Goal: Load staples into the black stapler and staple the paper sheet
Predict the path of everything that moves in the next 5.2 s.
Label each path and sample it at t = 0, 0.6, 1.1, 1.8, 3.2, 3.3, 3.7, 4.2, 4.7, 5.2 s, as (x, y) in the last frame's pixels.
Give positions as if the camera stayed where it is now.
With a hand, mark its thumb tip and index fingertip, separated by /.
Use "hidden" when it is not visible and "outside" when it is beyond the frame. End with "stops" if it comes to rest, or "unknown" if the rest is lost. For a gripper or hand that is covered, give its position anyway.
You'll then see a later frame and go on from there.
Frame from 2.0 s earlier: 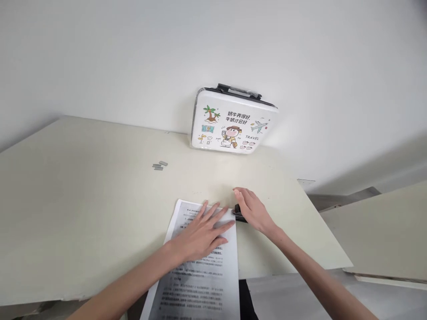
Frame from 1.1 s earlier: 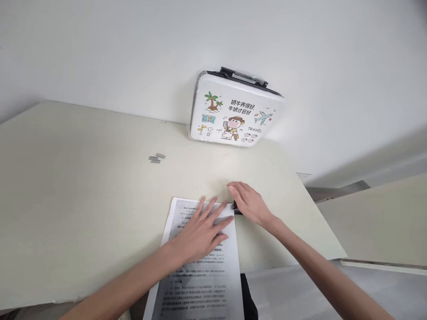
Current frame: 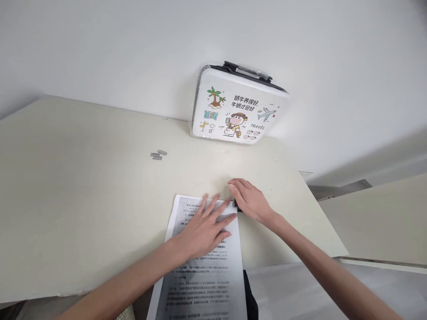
black stapler with orange button: (238, 206) (239, 206) (239, 206) (237, 207) (253, 206) (260, 206) (282, 218) (282, 219) (272, 217) (276, 217)
printed paper sheet: (203, 253) (203, 253) (203, 254) (203, 254) (185, 252) (184, 253) (248, 219) (271, 203) (276, 205) (276, 205)
left hand: (232, 234)/(240, 217) (232, 233)/(239, 217) (232, 233)/(238, 217) (232, 234)/(239, 217) (170, 237)/(178, 207) (160, 250)/(168, 212) (229, 217)/(227, 189) (249, 202)/(247, 186) (239, 204)/(239, 191) (235, 203)/(237, 193)
right hand: (233, 186)/(228, 187) (234, 186)/(228, 188) (233, 187)/(227, 188) (233, 188)/(227, 188) (260, 212)/(259, 205) (266, 213)/(264, 207) (290, 227)/(288, 221) (289, 227)/(287, 221) (278, 224)/(276, 216) (282, 224)/(280, 216)

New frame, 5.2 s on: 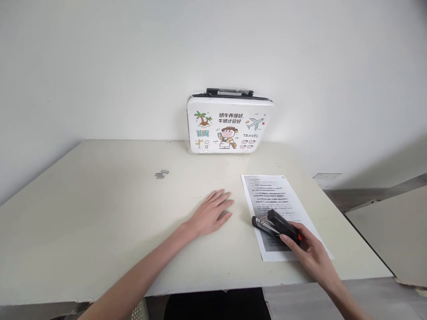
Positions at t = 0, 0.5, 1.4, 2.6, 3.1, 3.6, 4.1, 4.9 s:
black stapler with orange button: (277, 228) (234, 215) (214, 203) (213, 211) (205, 230) (214, 220) (179, 198) (152, 184)
short strip of staples: hidden hidden hidden (182, 207) (177, 223) hidden hidden (156, 231)
left hand: (231, 214)/(234, 203) (198, 200)/(201, 197) (189, 195)/(193, 195) (170, 198)/(178, 199) (180, 210)/(186, 209) (182, 226)/(184, 207) (151, 222)/(156, 216) (149, 219)/(163, 209)
right hand: (283, 235)/(283, 226) (239, 220)/(241, 213) (227, 200)/(220, 199) (223, 215)/(217, 208) (226, 236)/(206, 241) (225, 227)/(221, 220) (181, 202)/(187, 196) (160, 233)/(161, 226)

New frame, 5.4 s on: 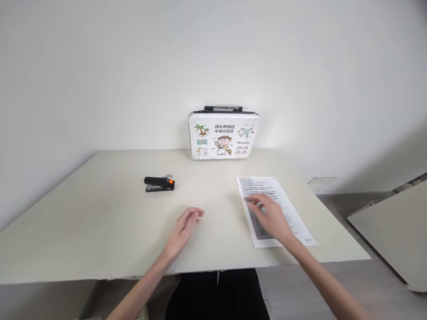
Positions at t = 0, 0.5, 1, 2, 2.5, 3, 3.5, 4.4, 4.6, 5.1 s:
black stapler with orange button: (159, 184) (159, 184) (159, 184) (159, 184) (159, 184) (159, 184) (159, 184) (163, 183) (163, 182) (185, 190)
printed paper sheet: (272, 207) (272, 207) (272, 207) (197, 242) (156, 239) (154, 232) (152, 230) (152, 224) stops
short strip of staples: (246, 199) (297, 195) stops
left hand: (197, 212)/(202, 215) (194, 218)/(196, 222) (195, 221)/(197, 223) (199, 237)/(201, 215) (171, 217)/(166, 202) (168, 205)/(163, 197) (150, 202)/(147, 194) (160, 184)/(161, 176) (162, 182)/(162, 179) (182, 190)/(182, 186)
right hand: (250, 204)/(247, 201) (300, 198)/(299, 197) (298, 212)/(301, 204) (239, 240)/(235, 220) (243, 237)/(238, 223) (242, 239)/(237, 226) (244, 234)/(240, 225) (245, 230)/(240, 225) stops

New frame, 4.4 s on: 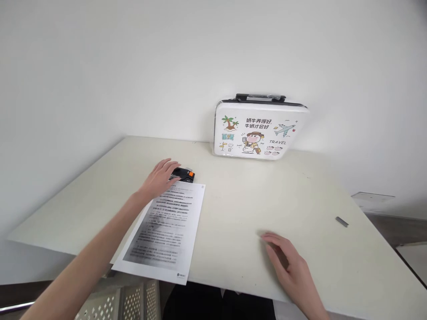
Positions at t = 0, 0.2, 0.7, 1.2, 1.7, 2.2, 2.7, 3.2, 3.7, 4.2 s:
black stapler with orange button: (181, 175) (181, 174) (204, 188) (258, 230) stops
left hand: (179, 177)/(180, 168) (180, 175)/(181, 171) (201, 190)/(201, 184) (257, 235)/(257, 226) (246, 236)/(244, 220) (244, 232)/(240, 229) (241, 232)/(238, 228) (229, 229)/(228, 225) (220, 226)/(220, 224) (234, 228)/(234, 226)
right hand: (270, 249)/(264, 240) (271, 249)/(263, 241) (271, 248)/(264, 241) (285, 238)/(276, 230) (284, 231)/(273, 227) (282, 229)/(272, 226) (283, 230)/(270, 223) stops

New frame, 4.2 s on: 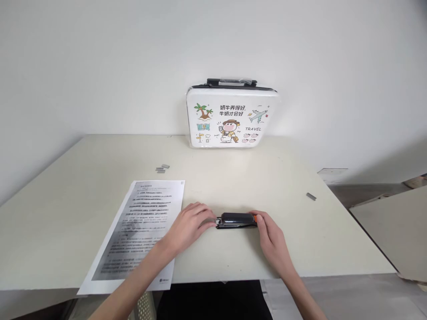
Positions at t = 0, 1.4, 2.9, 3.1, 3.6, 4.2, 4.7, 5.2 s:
short strip of staples: (161, 172) (161, 172) (169, 173) (170, 175) (169, 174) (187, 210) hidden hidden
left hand: (216, 224)/(216, 221) (162, 176)/(162, 174) (167, 174)/(168, 175) (169, 175)/(169, 176) (170, 176)/(170, 174) (204, 211)/(198, 210) (225, 225)/(222, 221) (219, 226)/(218, 221)
right hand: (259, 217)/(249, 212) (245, 226)/(246, 215) stops

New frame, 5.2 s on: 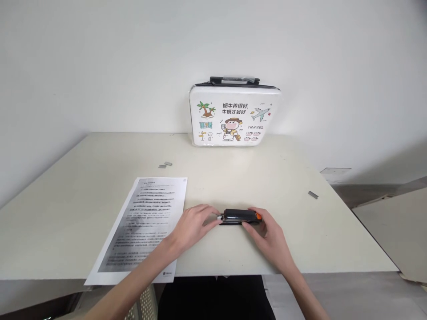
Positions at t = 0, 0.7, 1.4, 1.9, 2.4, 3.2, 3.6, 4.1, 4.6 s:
short strip of staples: hidden hidden (188, 213) (212, 213) (216, 216) hidden hidden hidden hidden
left hand: (221, 221)/(219, 217) (201, 219)/(197, 210) (194, 217)/(201, 213) (210, 216)/(216, 212) (216, 220)/(222, 212) (217, 221)/(222, 213) (207, 220)/(220, 217) (215, 220)/(215, 219) (213, 218)/(217, 216)

